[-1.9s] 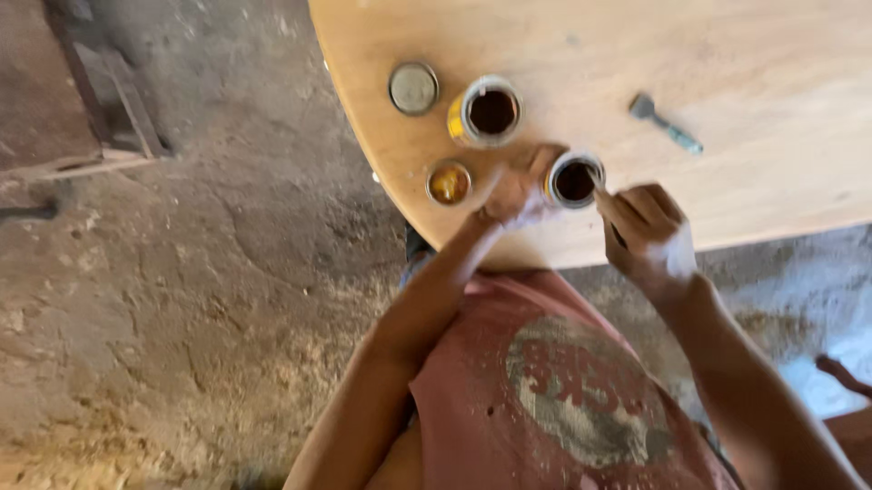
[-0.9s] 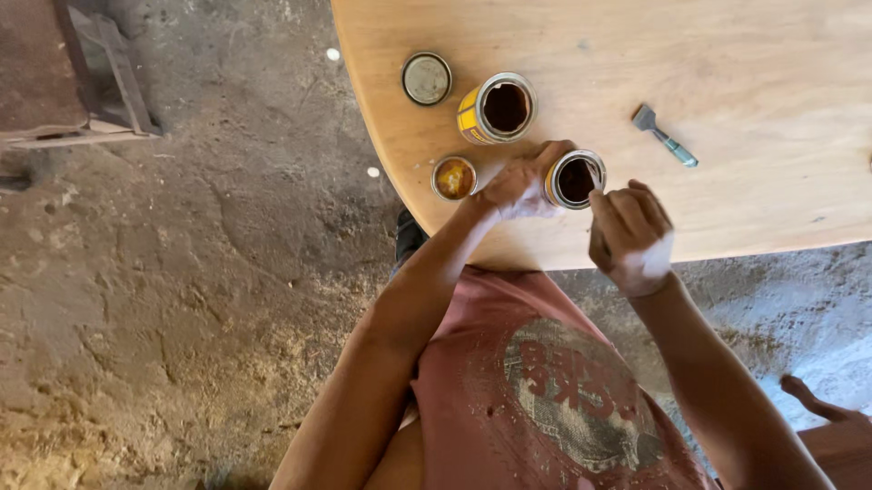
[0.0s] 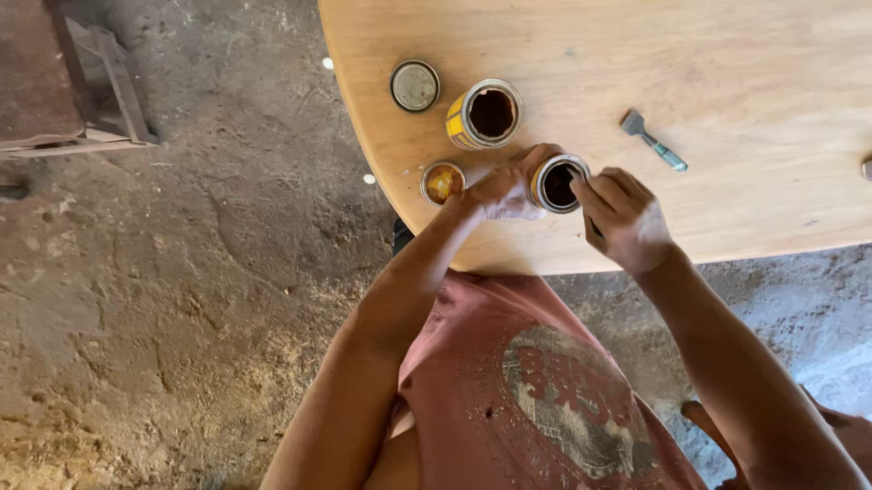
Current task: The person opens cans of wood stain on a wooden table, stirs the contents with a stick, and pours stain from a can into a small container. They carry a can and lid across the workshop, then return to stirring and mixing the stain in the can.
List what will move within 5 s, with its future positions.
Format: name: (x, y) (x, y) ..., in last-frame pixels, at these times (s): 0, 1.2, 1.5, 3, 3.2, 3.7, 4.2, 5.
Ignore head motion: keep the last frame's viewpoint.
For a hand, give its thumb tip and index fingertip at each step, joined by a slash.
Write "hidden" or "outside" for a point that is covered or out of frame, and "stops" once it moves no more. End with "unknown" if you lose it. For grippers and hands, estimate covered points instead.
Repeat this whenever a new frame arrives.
yellow stain can: (557, 182) (559, 184) (559, 184) (567, 168) (568, 171) (562, 171) (563, 166) (560, 158)
left hand: (549, 203)/(565, 161) (548, 211)/(567, 164) (548, 209)/(565, 160) (561, 194)/(554, 139) (561, 199)/(553, 140) (554, 198)/(553, 141) (557, 189)/(553, 137) (546, 192)/(551, 134)
right hand: (581, 199)/(572, 187) (587, 222)/(577, 206) (583, 210)/(573, 193) (579, 198)/(571, 177) (588, 208)/(577, 190) (582, 206)/(573, 181) (582, 196)/(570, 175) (574, 197)/(564, 185)

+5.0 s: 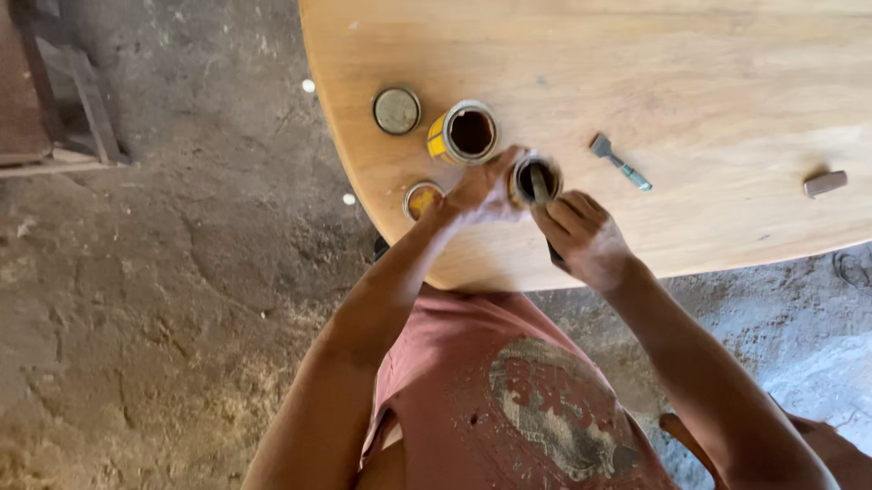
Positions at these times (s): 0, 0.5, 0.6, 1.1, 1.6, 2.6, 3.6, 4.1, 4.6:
yellow stain can: (535, 180) (531, 190) (531, 191) (531, 191) (536, 205) (516, 200) (504, 216) (484, 206) (496, 198)
metal knife: (542, 199) (539, 204) (549, 208) (546, 206) (560, 222) (561, 253) (589, 201) stops
small brush with teal handle: (620, 162) (620, 162) (620, 162) (620, 162) (620, 162) (620, 162) (580, 158) (603, 232) (539, 212)
left hand: (523, 212)/(526, 157) (522, 217)/(528, 167) (521, 221)/(527, 167) (524, 222)/(533, 172) (521, 228)/(537, 179) (509, 230)/(515, 169) (498, 225)/(505, 187) (484, 233)/(471, 180) (490, 225)/(484, 171)
right hand: (550, 217)/(540, 205) (551, 223)/(540, 199) (558, 223)/(544, 208) (549, 217)/(537, 206) (551, 224)/(546, 211) (565, 275)/(562, 264) (589, 177)/(604, 164) (617, 244)/(618, 230) (554, 231)/(556, 221)

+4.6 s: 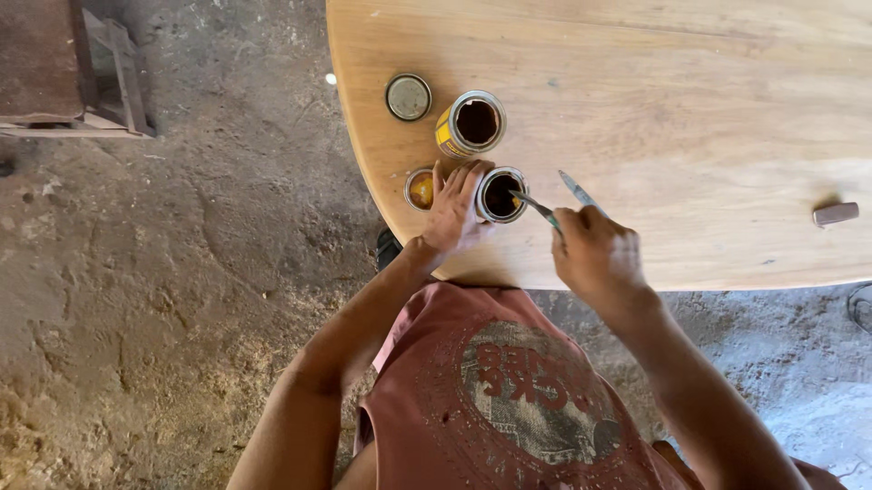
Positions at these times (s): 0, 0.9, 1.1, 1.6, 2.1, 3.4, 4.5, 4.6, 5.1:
yellow stain can: (500, 195) (508, 209) (511, 211) (513, 214) (510, 217) (409, 144) (418, 113) (413, 112) (443, 124)
small brush with teal handle: (540, 210) (524, 196) (534, 202) (527, 221) (532, 213) (570, 208) (576, 202) (574, 201) (567, 197)
left hand: (492, 222)/(490, 166) (491, 219)/(512, 174) (494, 220)/(514, 176) (494, 226)/(510, 178) (497, 225)/(509, 186) (389, 186)/(412, 107) (380, 129)/(407, 74) (377, 136)/(407, 72) (409, 132)/(437, 83)
right hand: (552, 229)/(555, 220) (526, 220)/(523, 206) (523, 223)/(528, 220) (526, 224)/(527, 222) (520, 231)/(522, 217) (550, 217)/(549, 201) (549, 214)/(548, 199) (548, 213)/(547, 198) (543, 211)/(541, 197)

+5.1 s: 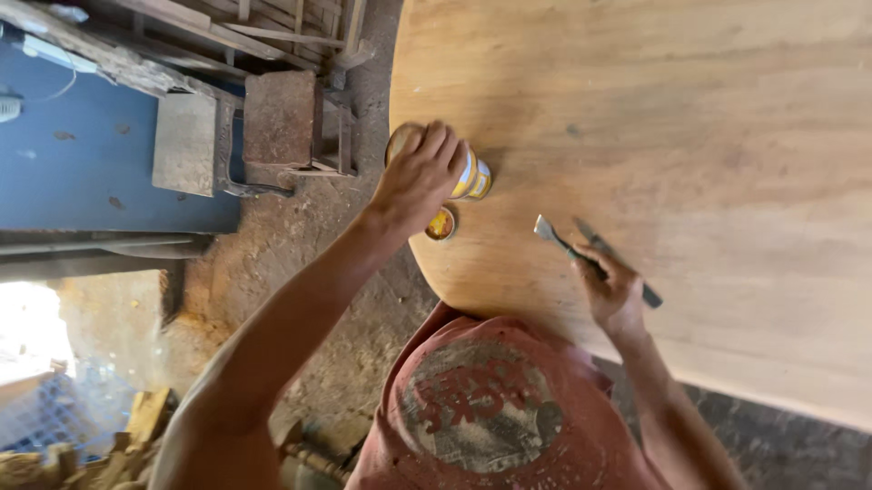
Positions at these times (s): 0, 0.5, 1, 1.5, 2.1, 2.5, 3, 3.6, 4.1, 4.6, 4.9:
yellow stain can: (461, 171) (451, 165) (413, 155) (434, 241) (468, 271) (504, 268) (506, 277) (516, 268) (520, 275) (513, 265) (511, 275)
metal knife: (617, 263) (617, 263) (617, 263) (617, 263) (617, 263) (620, 258) (664, 310) (552, 332) (501, 287) (496, 287) (493, 287)
small brush with teal handle: (568, 246) (576, 260) (571, 250) (586, 252) (570, 266) stops
left hand: (430, 178)/(450, 139) (424, 171)/(445, 134) (414, 193)/(395, 125) (458, 266)/(401, 220) (478, 285)/(452, 240) (510, 285)/(493, 239) (508, 295)/(496, 245) (522, 277)/(513, 237) (526, 285)/(523, 254) (520, 278)/(515, 238) (518, 284)/(516, 251)
right hand: (578, 261)/(579, 246) (580, 270)/(582, 255) (588, 263)/(585, 248) (607, 265)/(604, 255) (657, 295)/(668, 280) (670, 297)/(673, 295) (686, 348)/(712, 354) (633, 382)/(631, 361) (541, 317)/(556, 297) (536, 293)/(549, 273) (526, 315)/(536, 308)

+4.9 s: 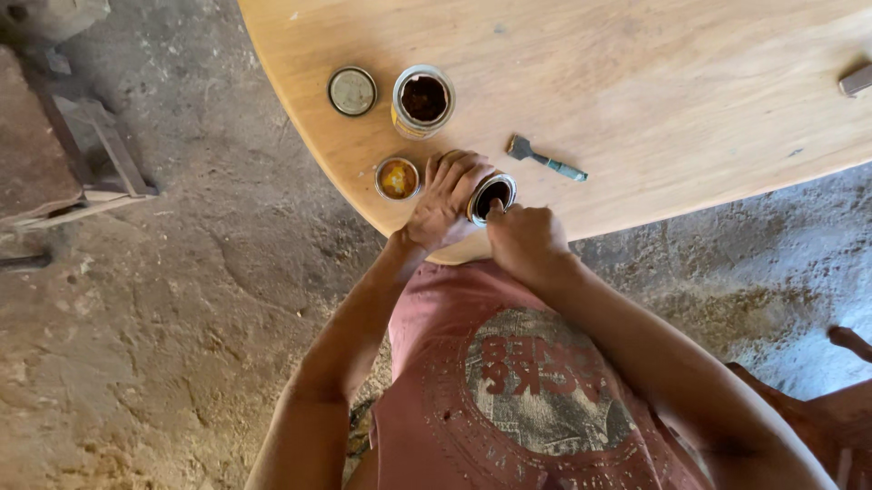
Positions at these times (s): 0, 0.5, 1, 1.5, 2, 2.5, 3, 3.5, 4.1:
yellow stain can: (486, 195) (477, 197) (474, 205) (440, 191) (380, 97) (418, 83) (430, 95) (371, 86) (397, 201)
metal knife: (496, 206) (486, 206) (487, 211) (504, 210) (531, 157) (552, 177) (539, 178) (524, 180) (530, 154)
left hand: (490, 202)/(488, 166) (476, 205)/(479, 168) (467, 211)/(467, 173) (438, 205)/(423, 160) (355, 144)/(363, 63) (369, 71)/(393, 50) (379, 89)/(403, 69) (345, 136)/(343, 33) (417, 230)/(344, 170)
right hand: (502, 231)/(505, 221) (488, 233)/(487, 202) (493, 235)/(494, 209) (549, 226)/(524, 211) (555, 179)/(542, 157) (554, 198)/(543, 173) (547, 196)/(532, 178) (538, 195)/(528, 177) (557, 176)/(552, 151)

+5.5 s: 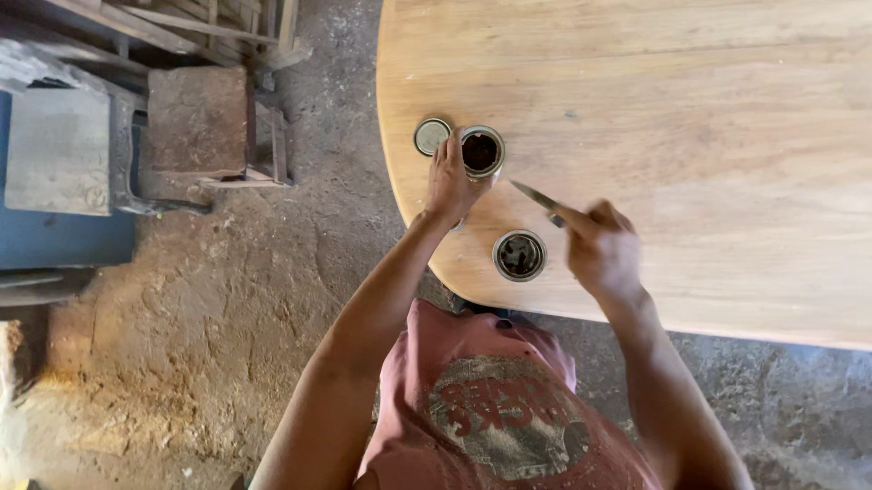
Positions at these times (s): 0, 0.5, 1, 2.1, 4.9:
yellow stain can: (478, 154) (484, 156) (508, 171) outside outside
metal knife: (544, 200) (586, 217) (586, 217) hidden hidden
left hand: (495, 175)/(461, 120) (431, 222)/(414, 183) (286, 207)/(283, 180) (223, 33)/(220, 51) unknown
right hand: (573, 218)/(559, 206) (611, 231)/(623, 216) (485, 194)/(538, 143) outside outside

